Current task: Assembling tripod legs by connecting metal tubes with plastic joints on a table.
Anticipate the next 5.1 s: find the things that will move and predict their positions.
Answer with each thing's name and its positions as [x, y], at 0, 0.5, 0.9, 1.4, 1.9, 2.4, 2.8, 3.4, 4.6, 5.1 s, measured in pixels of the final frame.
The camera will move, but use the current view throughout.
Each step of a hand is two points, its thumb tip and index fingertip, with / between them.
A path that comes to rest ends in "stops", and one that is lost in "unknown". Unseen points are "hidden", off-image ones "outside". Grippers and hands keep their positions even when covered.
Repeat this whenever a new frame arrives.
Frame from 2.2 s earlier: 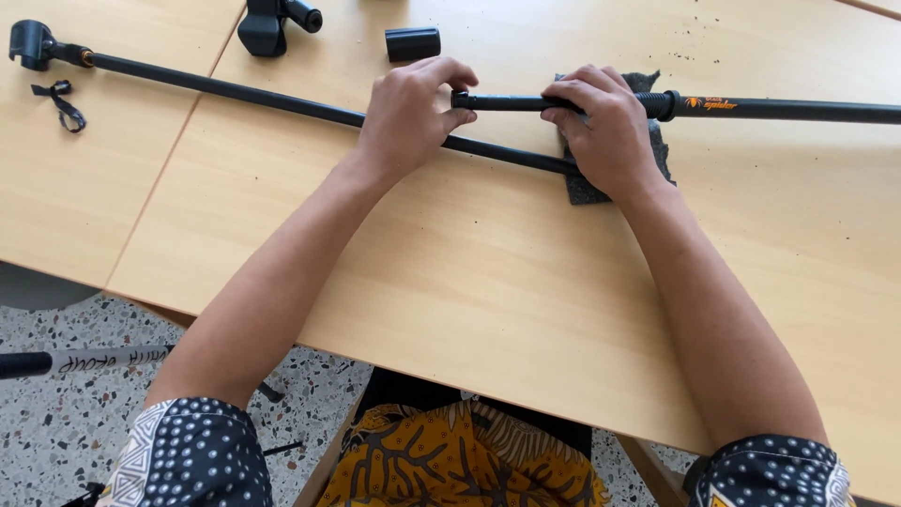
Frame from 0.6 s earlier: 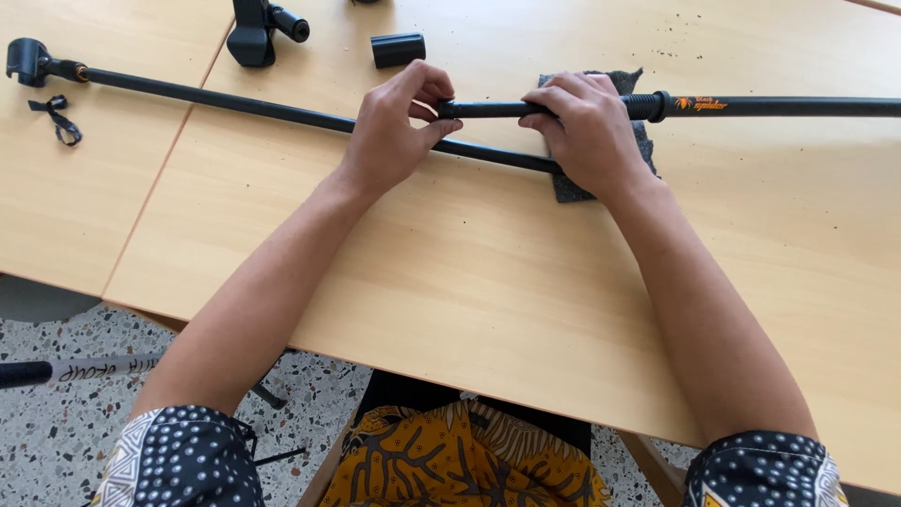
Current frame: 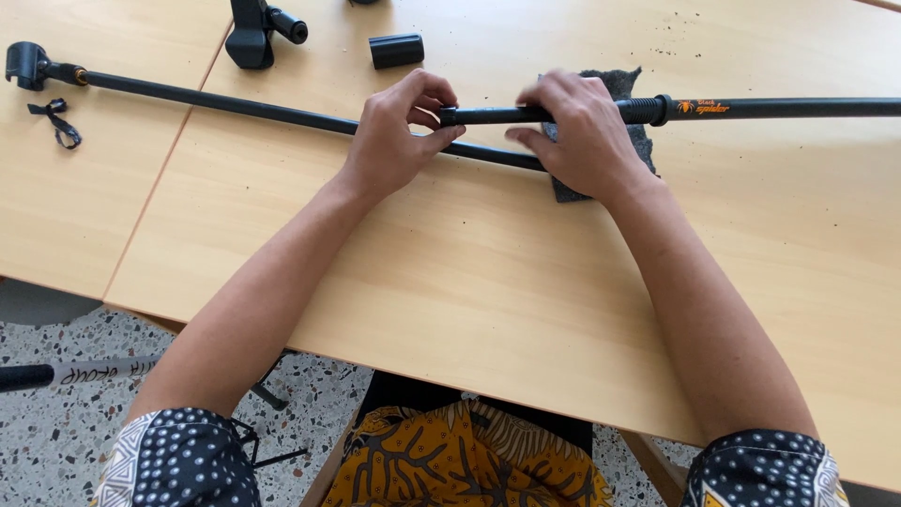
black pole with orange logo: [672, 108] [676, 109] [690, 110] [697, 119] [695, 122] [691, 121] [688, 117] [688, 116] [663, 103] [662, 105]
small black end cap: [448, 115] [451, 116] [458, 119] [463, 131] [464, 132] [464, 134] [465, 128] [466, 123] [446, 112] [443, 116]
left hand: [463, 130]/[451, 108] [464, 137]/[454, 100] [463, 139]/[461, 107] [455, 136]/[464, 116] [456, 135]/[466, 115] [457, 131]/[466, 116] [458, 132]/[467, 112] [465, 138]/[467, 107] [446, 127]/[454, 103] [442, 129]/[455, 105]
right hand: [516, 124]/[525, 111] [516, 123]/[527, 107] [532, 120]/[532, 112] [524, 142]/[529, 134] [519, 133]/[516, 128] [515, 136]/[509, 128] [511, 139]/[512, 119] [510, 128]/[517, 119] [526, 127]/[531, 91] [534, 115]/[533, 95]

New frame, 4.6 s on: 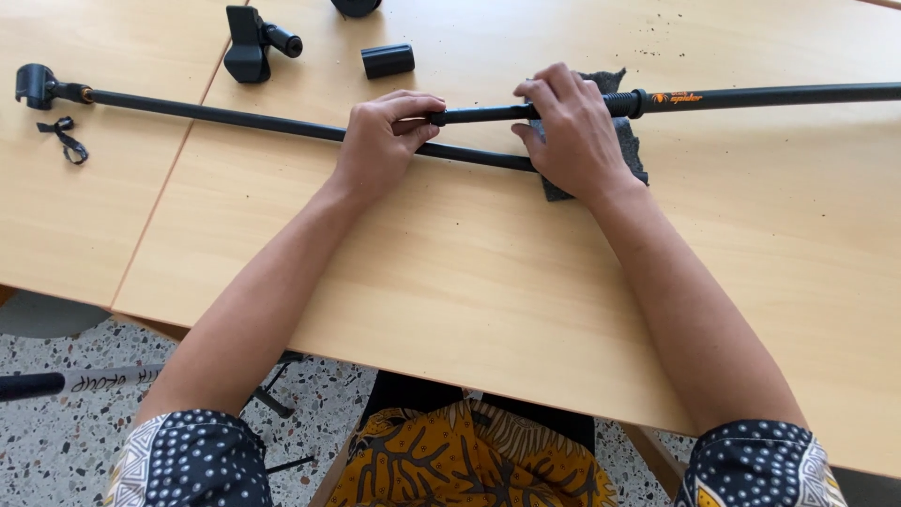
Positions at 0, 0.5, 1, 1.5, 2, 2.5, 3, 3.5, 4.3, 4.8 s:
black pole with orange logo: [648, 101] [647, 103] [641, 112] [640, 112] [631, 108] [631, 108] [631, 108] [631, 108] [645, 102] [636, 105]
black clamp joint with knob: [356, 6] [356, 6] outside [365, 12] [381, 59] [403, 65] [394, 60] [388, 66] stops
black plastic cylinder sleeve: [387, 61] [387, 61] [387, 61] [387, 61] hidden hidden hidden hidden [391, 33] [403, 30]
left hand: [438, 132]/[445, 107] [435, 133]/[446, 110] outside [352, 5]/outside [349, 65]/[392, 38] [404, 86]/[402, 34] [403, 67]/[387, 38] [390, 67]/[390, 43] [451, 138]/[436, 75] [431, 116]/[418, 122]
right hand: [517, 129]/[520, 94] [524, 118]/[521, 98] [518, 133]/[516, 109] [527, 122]/[525, 104] [649, 61]/[634, 51] [618, 78]/[608, 65] [610, 80]/[602, 70] [571, 100]/[571, 68] [531, 125]/[533, 107] [536, 128]/[537, 112]

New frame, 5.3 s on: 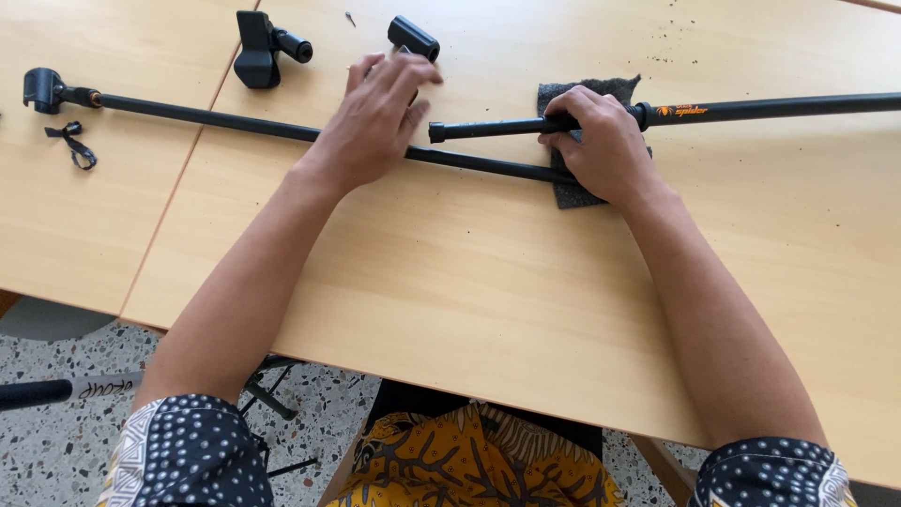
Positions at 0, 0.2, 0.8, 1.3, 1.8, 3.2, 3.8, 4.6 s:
black pole with orange logo: [652, 114] [652, 116] [650, 116] [651, 113] [650, 112] [658, 116] [656, 112] [665, 90]
black clamp joint with knob: [400, 79] [400, 79] [400, 79] [386, 77] [393, 76] [415, 82] [396, 76] [373, 55]
small black end cap: [436, 132] [434, 133] [410, 127] [418, 129] stops
left hand: [423, 102]/[438, 85] [444, 150]/[438, 91] [437, 137]/[434, 101] [388, 91]/[387, 65] [392, 86]/[395, 66] [440, 126]/[425, 123] [397, 91]/[390, 68] [355, 47]/[364, 37]
right hand: [548, 136]/[550, 119] [546, 139]/[549, 120] [545, 140]/[549, 122] [544, 134]/[545, 115] [558, 134]/[561, 111] [563, 134]/[559, 120] [598, 135]/[603, 107] [612, 108]/[625, 79]

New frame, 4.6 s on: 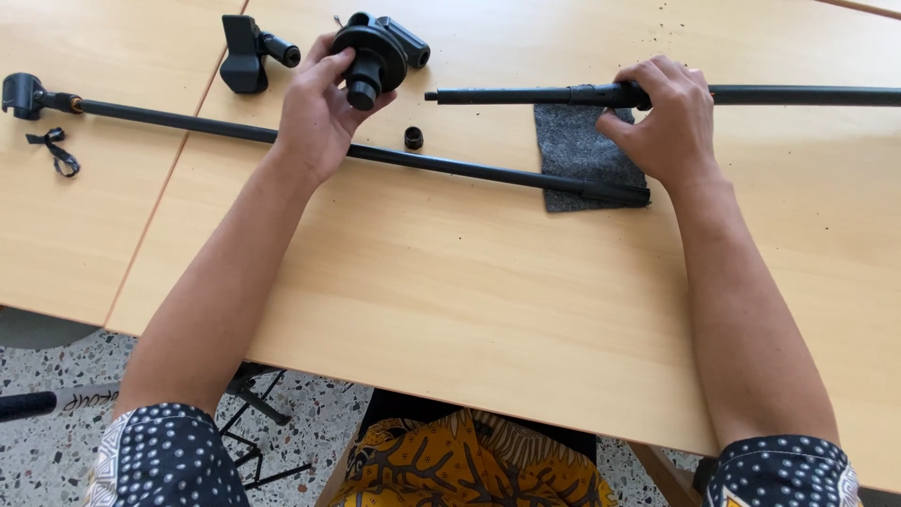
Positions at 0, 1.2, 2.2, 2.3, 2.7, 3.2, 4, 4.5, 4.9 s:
black pole with orange logo: [659, 96] [650, 96] [651, 102] [651, 101] [650, 102] [647, 104] [637, 117] [626, 121] [624, 115]
black clamp joint with knob: [367, 62] [403, 78] [412, 78] [411, 76] [432, 81] [485, 92] [473, 110] [515, 108] [513, 104]
left hand: [349, 54]/[357, 44] [405, 104]/[365, 42] [409, 94]/[396, 37] [405, 89]/[396, 39] [419, 93]/[415, 53] [466, 118]/[466, 72] [448, 133]/[456, 100] [497, 130]/[497, 99] [492, 131]/[466, 126]
right hand: [607, 113]/[619, 85] [598, 110]/[607, 83] [598, 114]/[605, 94] [597, 114]/[606, 91] [596, 116]/[605, 92] [589, 119]/[598, 95] [580, 134]/[582, 110] [573, 134]/[573, 112] [566, 135]/[575, 104]

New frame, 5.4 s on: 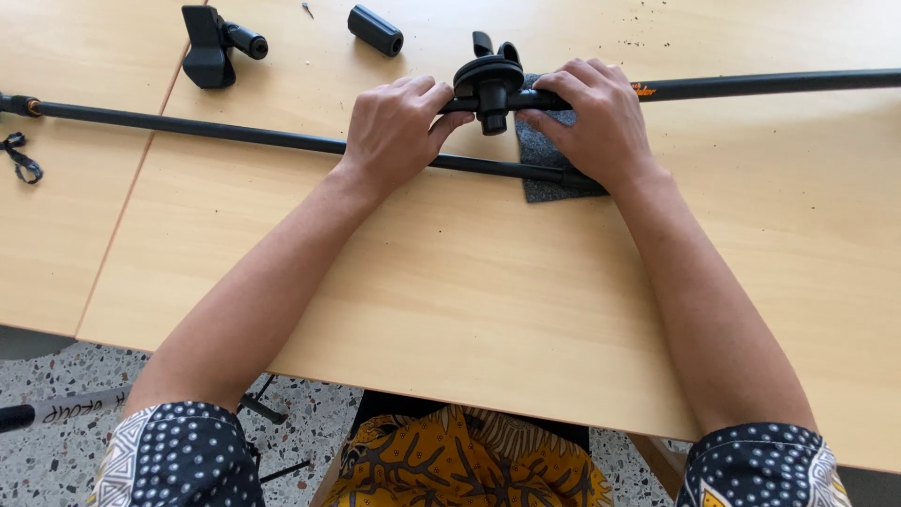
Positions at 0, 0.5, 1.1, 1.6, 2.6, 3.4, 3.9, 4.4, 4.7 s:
black clamp joint with knob: [490, 82] [493, 81] [495, 96] [497, 101] [491, 96] stops
left hand: [472, 112]/[442, 103] [474, 114]/[453, 95] [475, 113]/[444, 104] [466, 112]/[468, 85] [457, 120]/[424, 103] [387, 113]/[408, 124] [402, 98]/[397, 89] [449, 128]/[448, 114] [449, 114]/[446, 96]
right hand: [518, 112]/[539, 86] [511, 116]/[536, 90] [506, 120]/[525, 75] [473, 110]/[528, 95] [494, 120]/[523, 105] [489, 123]/[535, 143] [485, 119]/[527, 132] [478, 141]/[519, 150] [483, 103]/[504, 134]

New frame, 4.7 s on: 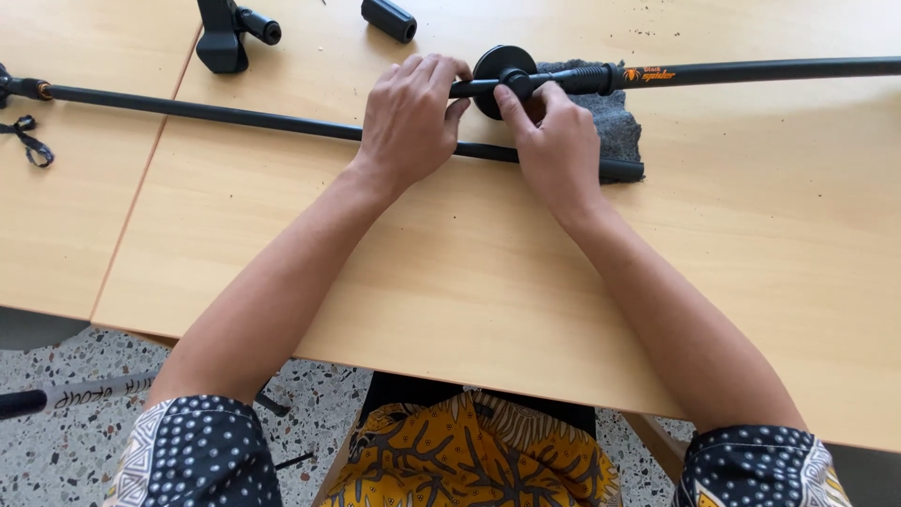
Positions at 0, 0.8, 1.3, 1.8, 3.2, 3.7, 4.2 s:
black pole with orange logo: [619, 76] [615, 73] [632, 75] [628, 79] [630, 77] [642, 64] [643, 64]
black clamp joint with knob: [505, 82] [502, 60] [513, 65] [500, 70] [518, 59] [530, 44] [531, 44]
left hand: [464, 100]/[462, 81] [479, 75]/[465, 57] [488, 81]/[474, 57] [483, 86]/[468, 63] [492, 74]/[485, 53] [490, 68]/[496, 37] [402, 74]/[394, 104]
right hand: [501, 88]/[519, 121] [490, 112]/[516, 133] [575, 83]/[593, 63] [588, 100]/[593, 68] [510, 103]/[525, 139] [517, 93]/[513, 109] [520, 93]/[517, 120]

